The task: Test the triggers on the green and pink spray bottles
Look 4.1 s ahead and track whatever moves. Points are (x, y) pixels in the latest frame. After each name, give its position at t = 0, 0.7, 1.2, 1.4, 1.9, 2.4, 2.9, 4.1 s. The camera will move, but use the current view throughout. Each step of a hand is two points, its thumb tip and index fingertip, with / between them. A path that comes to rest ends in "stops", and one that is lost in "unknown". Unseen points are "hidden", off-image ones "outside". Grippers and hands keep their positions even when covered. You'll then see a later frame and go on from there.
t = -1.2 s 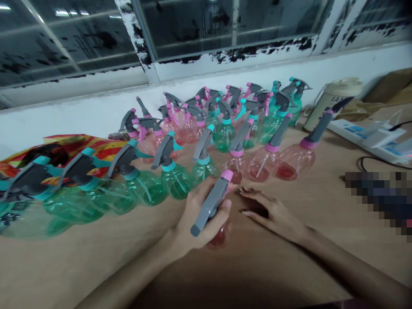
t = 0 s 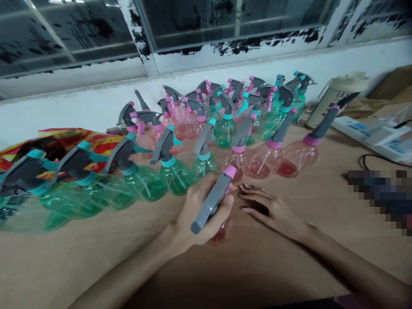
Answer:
pink spray bottle: (217, 218) (218, 215) (219, 214) (218, 215) (218, 213) (218, 214) (217, 216) (378, 182)
left hand: (228, 198)/(234, 194) (228, 197)/(232, 185) (229, 197)/(235, 188) (227, 197)/(231, 197) (229, 197)/(234, 187) (229, 197)/(235, 186) (229, 197)/(231, 190) (283, 226)/(283, 201)
right hand: (247, 210)/(238, 197) (245, 217)/(238, 196) (241, 226)/(235, 196) (241, 225)/(235, 196) (241, 225)/(235, 196) (241, 225)/(235, 196) (241, 228)/(235, 197) (350, 201)/(357, 176)

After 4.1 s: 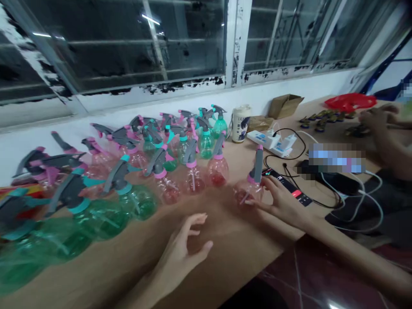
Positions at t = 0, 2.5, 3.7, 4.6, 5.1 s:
pink spray bottle: (250, 186) hidden (222, 175) stops
left hand: (206, 242)/(205, 218) outside unknown
right hand: (250, 203)/(252, 181) outside/(113, 294) (177, 272)/(171, 231) (183, 262)/(183, 228) (182, 262)/(184, 228)

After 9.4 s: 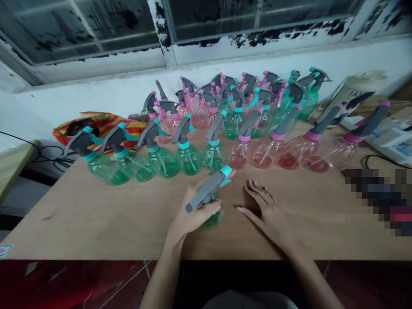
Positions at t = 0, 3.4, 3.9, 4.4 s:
green spray bottle: (102, 166) (104, 172) (93, 195) (185, 207)

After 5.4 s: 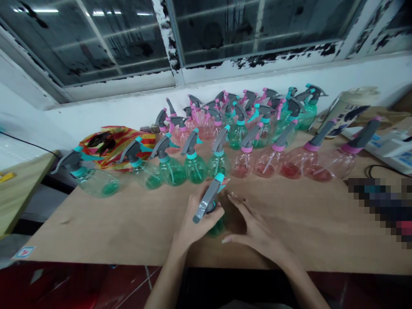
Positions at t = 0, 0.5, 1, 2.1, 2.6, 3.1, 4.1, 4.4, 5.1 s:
left hand: (216, 203)/(224, 182) (211, 206)/(219, 191) (209, 207)/(217, 191) (211, 209)/(217, 196) (212, 209)/(219, 195) (213, 207)/(216, 188) (213, 207)/(219, 195) (214, 204)/(215, 186) (214, 205)/(219, 184)
right hand: (226, 237)/(230, 195) (243, 222)/(246, 197) stops

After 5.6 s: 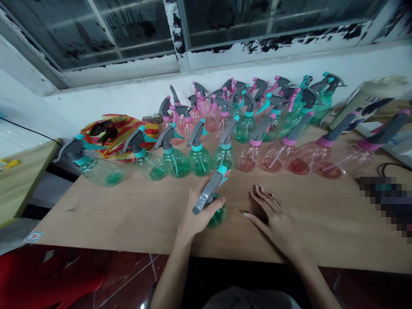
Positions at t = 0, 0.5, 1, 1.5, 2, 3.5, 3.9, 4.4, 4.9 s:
green spray bottle: (214, 206) (215, 206) (215, 206) (215, 207) hidden (120, 179) (120, 173) (119, 170) (119, 170)
green spray bottle: (148, 161) (148, 161) (148, 161) (148, 161) (148, 161) (148, 161) (148, 161) (148, 169) (148, 217)
right hand: (248, 215)/(252, 192) (249, 215)/(252, 192) (248, 215)/(252, 193) (249, 215)/(251, 192) (248, 215)/(252, 192) (195, 210)/(195, 196) (142, 185)/(146, 169) (136, 170)/(148, 155) (149, 222)/(151, 206)

